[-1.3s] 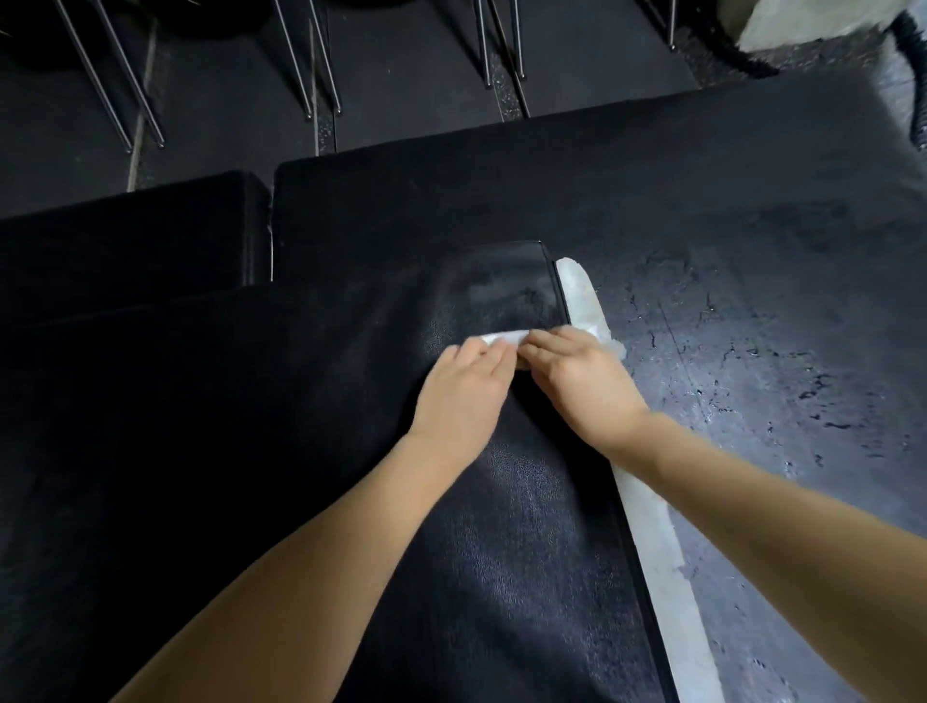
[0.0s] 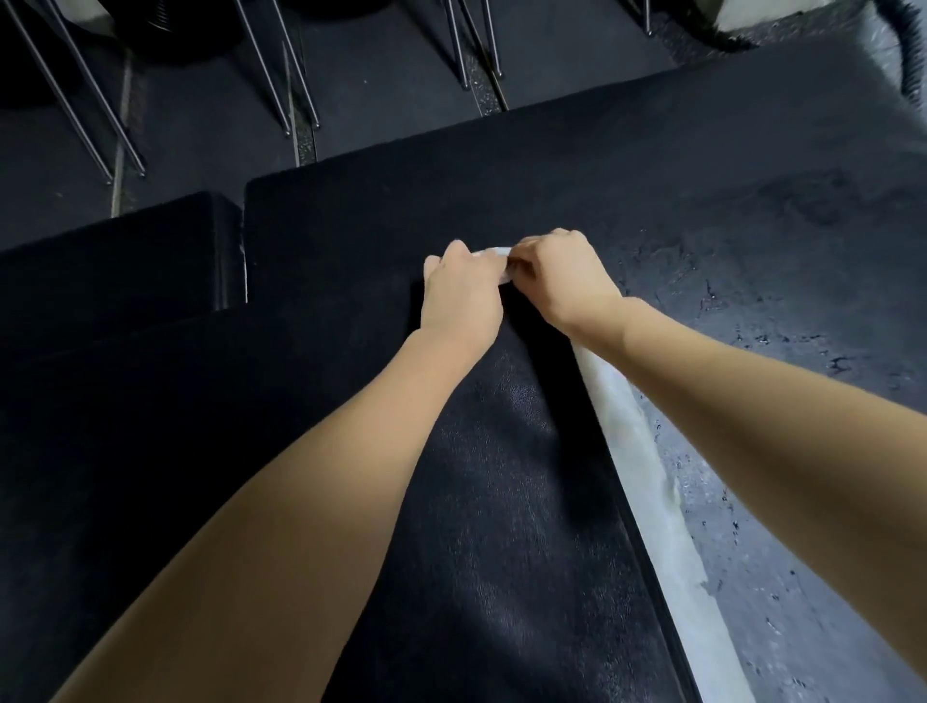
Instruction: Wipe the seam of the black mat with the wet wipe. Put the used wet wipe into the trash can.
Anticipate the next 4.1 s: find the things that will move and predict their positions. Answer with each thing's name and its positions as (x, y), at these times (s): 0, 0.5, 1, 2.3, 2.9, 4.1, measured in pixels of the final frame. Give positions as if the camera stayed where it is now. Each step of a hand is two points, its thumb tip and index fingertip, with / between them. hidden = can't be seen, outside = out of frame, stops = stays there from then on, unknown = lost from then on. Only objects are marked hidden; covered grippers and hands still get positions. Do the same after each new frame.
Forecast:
crumpled white wet wipe: (501, 261) (508, 247) (526, 369) outside outside outside
left hand: (474, 276)/(495, 267) (484, 248)/(497, 249) (488, 384)/(521, 378) outside outside outside
right hand: (530, 264)/(515, 277) (526, 249)/(516, 262) (552, 363)/(534, 364) outside outside outside

